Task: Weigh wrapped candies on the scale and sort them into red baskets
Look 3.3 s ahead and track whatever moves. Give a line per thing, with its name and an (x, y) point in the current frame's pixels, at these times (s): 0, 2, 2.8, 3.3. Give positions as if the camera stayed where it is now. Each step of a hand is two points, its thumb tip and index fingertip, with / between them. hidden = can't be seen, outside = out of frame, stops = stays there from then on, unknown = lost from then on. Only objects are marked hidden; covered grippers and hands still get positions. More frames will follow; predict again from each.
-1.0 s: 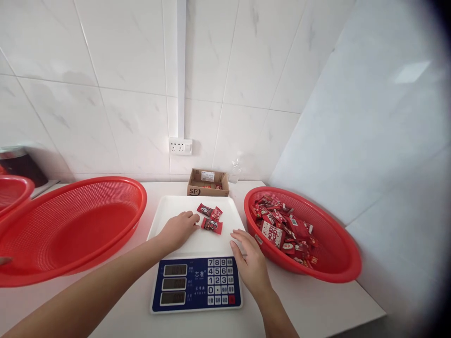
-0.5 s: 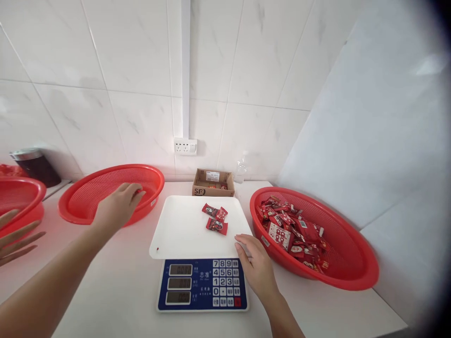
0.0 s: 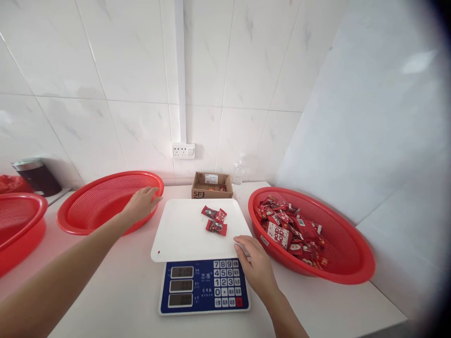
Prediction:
white packet with red characters: (278, 235) (276, 230) (223, 211) (207, 225)
left hand: (164, 197)/(162, 191) (151, 237)/(154, 234) stops
right hand: (238, 245)/(233, 240) (282, 238)/(278, 230) (252, 192)/(248, 187) (292, 244)/(296, 237)

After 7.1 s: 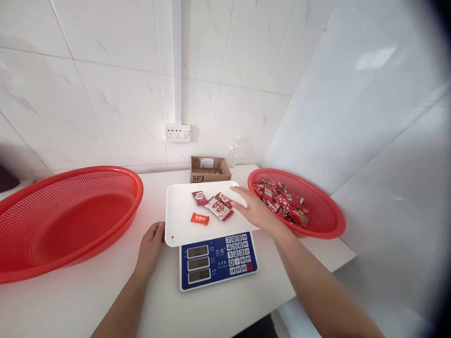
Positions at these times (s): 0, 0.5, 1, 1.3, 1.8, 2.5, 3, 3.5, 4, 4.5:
red perforated basket: (67, 221) (67, 221) (67, 221) (67, 221) (67, 221) (72, 217) (107, 201) stops
red and white patterned candy packet: hidden hidden (284, 204) (264, 196) (229, 211) stops
left hand: (166, 223)/(170, 223) (167, 224)/(171, 224) (168, 224)/(171, 225) (169, 225)/(171, 224) (169, 225)/(171, 222) (139, 215)/(128, 212) (179, 203)/(172, 192) (223, 218)/(219, 198) (176, 183)/(170, 181) (206, 199)/(202, 185)

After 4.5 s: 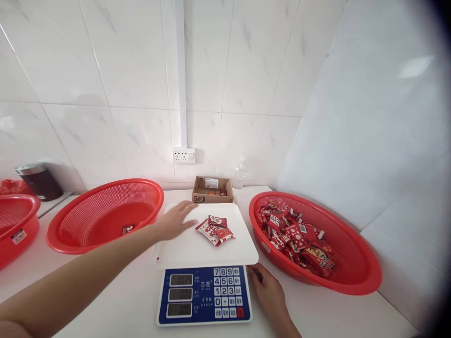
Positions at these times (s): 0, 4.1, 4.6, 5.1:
red and gold snack packet: (319, 257) (319, 257) (301, 240) (281, 220)
right hand: (251, 269)/(245, 268) (286, 252)/(278, 245) (299, 257)/(297, 238) (280, 217)/(280, 207)

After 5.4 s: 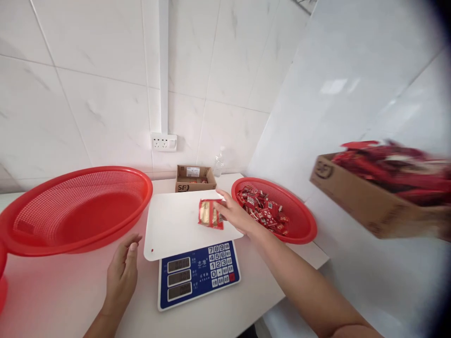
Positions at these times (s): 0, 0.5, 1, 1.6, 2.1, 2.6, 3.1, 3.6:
red and gold snack packet: (211, 214) (194, 226) stops
pink-red square candy packet: hidden hidden hidden hidden hidden (248, 192) (197, 197) (180, 205)
right hand: (217, 202)/(216, 189) (293, 196)/(292, 177) (260, 214)/(257, 210) (259, 212)/(257, 213) unknown

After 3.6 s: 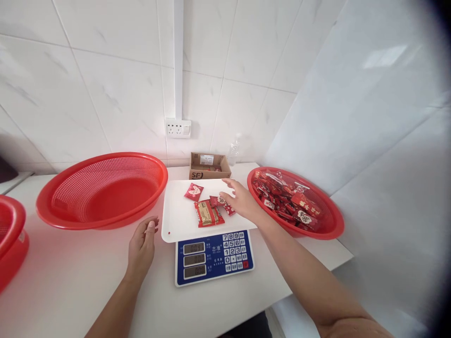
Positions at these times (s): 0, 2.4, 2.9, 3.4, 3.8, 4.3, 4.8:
narrow red and white wrapped candy: hidden hidden (296, 206) (301, 205) (302, 204) (302, 205) (237, 191)
right hand: (221, 193)/(221, 180) (279, 214)/(278, 209) (291, 205)/(291, 203) (292, 204)/(295, 207) (295, 204)/(298, 205) (293, 203)/(298, 204) (236, 194)/(235, 189)

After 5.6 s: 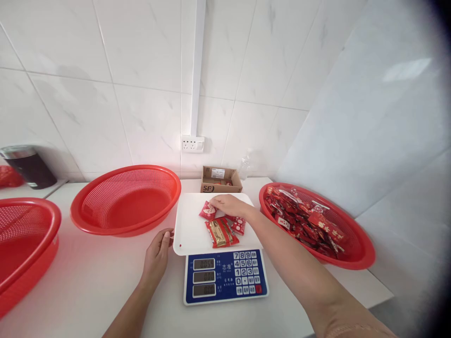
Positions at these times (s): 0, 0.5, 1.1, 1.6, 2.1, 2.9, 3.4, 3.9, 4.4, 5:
red packet with white dots: (237, 223) (237, 223) (241, 226) (239, 225) (261, 218) (244, 229) (247, 222) hidden hidden hidden
left hand: (170, 232)/(174, 231) (171, 232)/(176, 231) (171, 232)/(176, 231) (171, 232)/(175, 231) (171, 232)/(176, 231) (172, 233)/(176, 232) (171, 232)/(176, 231) (165, 234)/(170, 231) (134, 213)/(128, 204) (216, 240)/(212, 210)
right hand: (210, 200)/(210, 208) (255, 220)/(249, 215) (250, 234)/(247, 219) (240, 235)/(236, 216) (262, 219)/(260, 214) (244, 229)/(239, 223) (246, 223)/(242, 218) (282, 231)/(280, 223) (282, 233)/(281, 225) (281, 232)/(278, 223)

